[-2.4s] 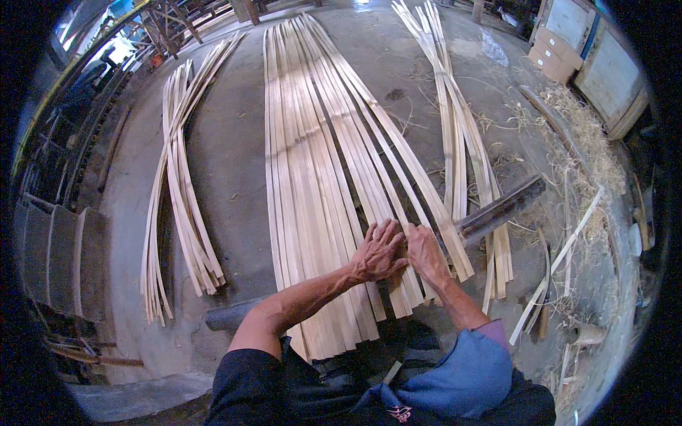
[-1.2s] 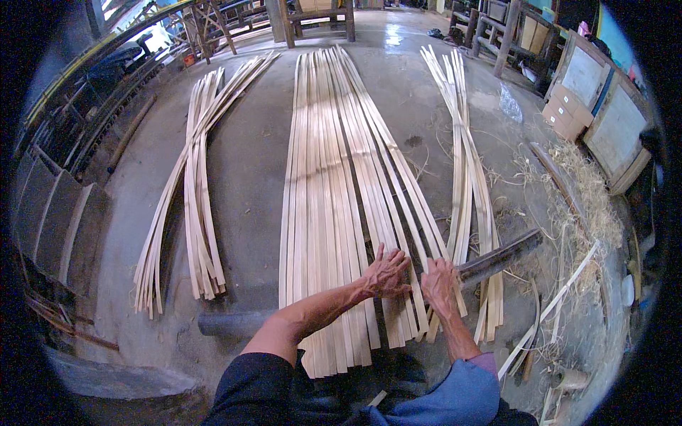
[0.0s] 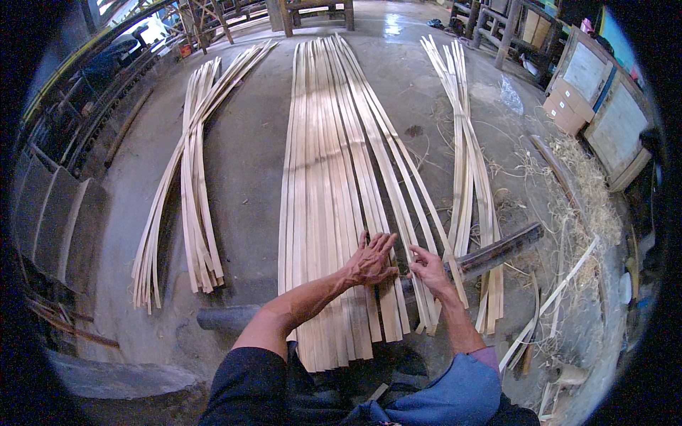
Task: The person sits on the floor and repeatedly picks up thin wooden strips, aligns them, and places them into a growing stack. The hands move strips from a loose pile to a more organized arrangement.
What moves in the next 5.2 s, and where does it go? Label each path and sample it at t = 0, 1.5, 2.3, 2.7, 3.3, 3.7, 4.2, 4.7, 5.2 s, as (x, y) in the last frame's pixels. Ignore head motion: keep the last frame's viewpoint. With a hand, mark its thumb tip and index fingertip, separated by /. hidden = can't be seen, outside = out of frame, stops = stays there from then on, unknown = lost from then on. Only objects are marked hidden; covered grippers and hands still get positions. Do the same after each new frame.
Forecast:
long pale bamboo strip: (386, 164) (386, 164) (386, 164) (386, 164) (386, 164) (406, 188) (400, 186) (389, 187) (408, 187)
long pale bamboo strip: (380, 166) (380, 166) (380, 166) (398, 185) (390, 185) (382, 186) (386, 186) (379, 185) (379, 185)
long pale bamboo strip: (369, 168) (375, 182) (379, 185) (379, 185) (379, 185) (379, 185) hidden hidden hidden
right hand: (409, 266)/(410, 247) (395, 278)/(398, 258) (404, 267)/(405, 258) (416, 262)/(416, 255) (409, 262)/(408, 248) (410, 261)/(414, 245) (405, 261)/(409, 244) (402, 257)/(404, 246) (418, 251)/(422, 236)

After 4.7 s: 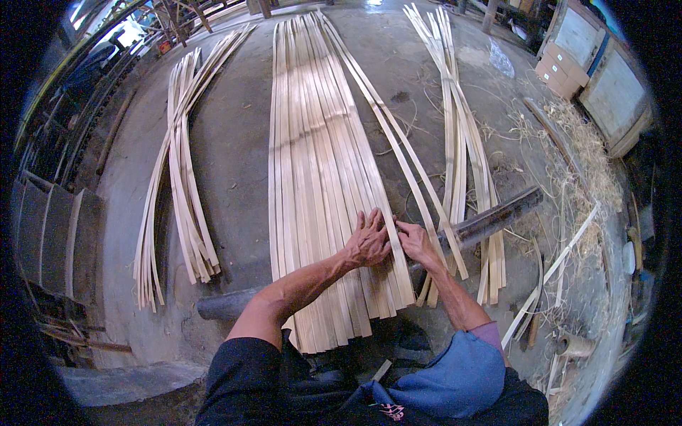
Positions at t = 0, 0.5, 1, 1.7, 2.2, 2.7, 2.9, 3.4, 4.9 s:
long pale bamboo strip: (397, 150) (397, 150) (397, 150) (397, 150) (397, 150) (397, 150) (397, 150) (387, 148) (370, 143)
long pale bamboo strip: (371, 154) (392, 153) (382, 152) (371, 149) (371, 148) (377, 151) (374, 152) (375, 152) (365, 146)
left hand: (389, 246)/(390, 218) (401, 252)/(392, 216) (401, 253)/(391, 214) (403, 251)/(389, 214) (395, 250)/(389, 214) (402, 253)/(392, 216) (401, 253)/(395, 216) unknown
right hand: (396, 228)/(397, 216) (412, 220)/(415, 205) (401, 226)/(402, 214) (399, 225)/(401, 213) (398, 235)/(399, 226) (410, 225)/(408, 215) (404, 226)/(403, 217) (414, 231)/(417, 215) (396, 216)/(401, 198)

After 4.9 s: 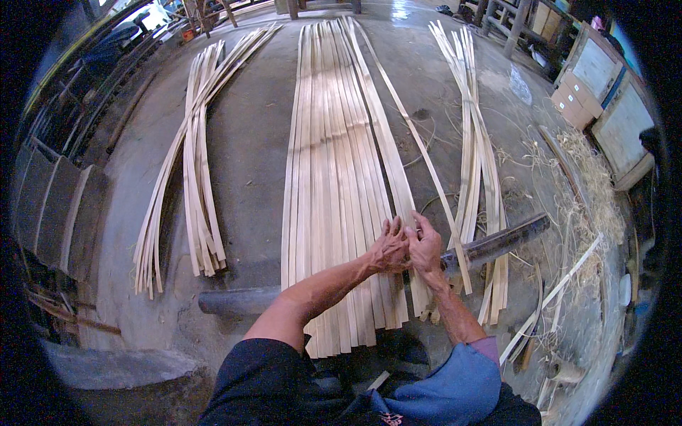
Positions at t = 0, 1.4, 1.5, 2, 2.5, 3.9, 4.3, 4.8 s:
left hand: (410, 266)/(411, 232) (401, 263)/(392, 221) (399, 264)/(391, 221) (396, 267)/(384, 221) (394, 264)/(387, 226) (385, 264)/(388, 226) (383, 264)/(384, 225) (381, 260)/(389, 224)
right hand: (409, 230)/(416, 214) (402, 241)/(407, 227) (401, 241)/(406, 228) (396, 241)/(403, 227) (393, 244)/(401, 232) (383, 248)/(390, 232) stops

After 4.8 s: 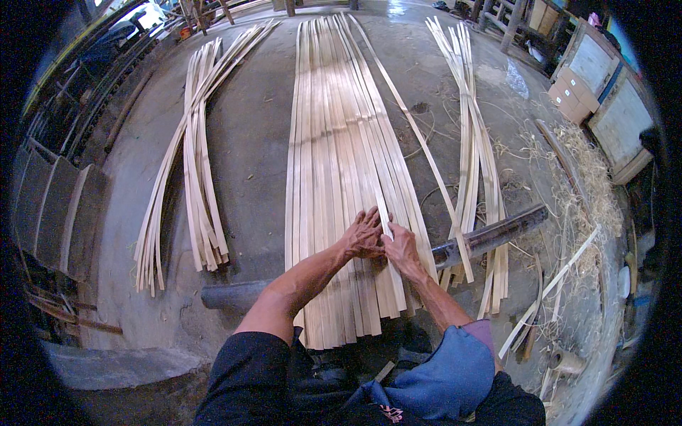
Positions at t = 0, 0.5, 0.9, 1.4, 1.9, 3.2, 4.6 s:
long pale bamboo strip: (370, 158) (373, 157) (376, 160) (384, 168) (384, 168) (384, 168) hidden
left hand: (383, 251)/(390, 216) (383, 249)/(386, 216) (384, 248)/(383, 211) (385, 249)/(384, 215) (387, 250)/(384, 216) (390, 253)/(390, 223) (401, 255)/(394, 220)
right hand: (382, 236)/(389, 223) (383, 240)/(391, 225) (385, 241)/(392, 229) (392, 243)/(397, 233) (394, 246)/(400, 231) (397, 245)/(399, 230) (431, 228)/(438, 215)

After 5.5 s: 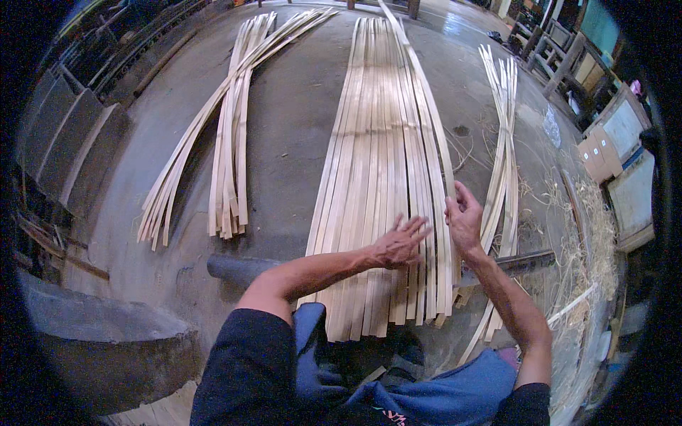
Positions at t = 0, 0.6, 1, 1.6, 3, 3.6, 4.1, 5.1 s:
long pale bamboo strip: (441, 141) (331, 146) (326, 147) (330, 154) stops
long pale bamboo strip: (330, 149) (328, 159) (334, 153) (370, 150) (399, 165) (399, 170) stops
left hand: (420, 256)/(426, 225) (313, 223)/(309, 215) (301, 221)/(306, 218) (324, 243)/(312, 227) (373, 276)/(374, 247) (382, 282)/(387, 252) stops
right hand: (447, 198)/(453, 181) (324, 241)/(333, 229) (303, 259)/(314, 246) (363, 232)/(375, 215) (392, 245)/(401, 227) (393, 253)/(401, 242) (392, 258)/(401, 246) (390, 258)/(400, 245)

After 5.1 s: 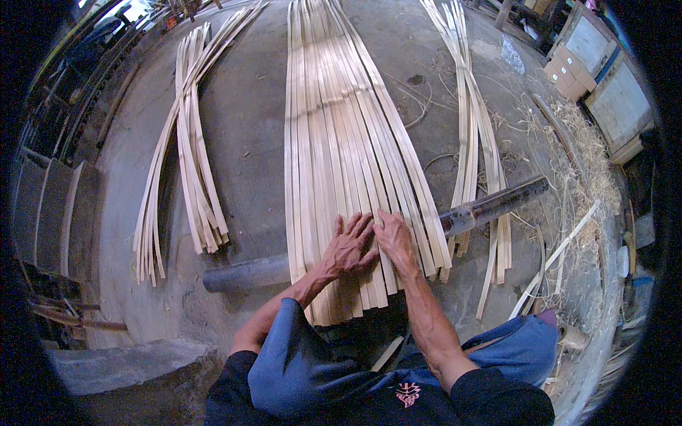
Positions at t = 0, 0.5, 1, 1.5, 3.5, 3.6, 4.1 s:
left hand: (376, 252)/(370, 221) (371, 252)/(365, 222) (368, 261)/(364, 228) (372, 250)/(368, 227) (381, 266)/(386, 234) (381, 265)/(385, 233) (385, 263)/(381, 227)

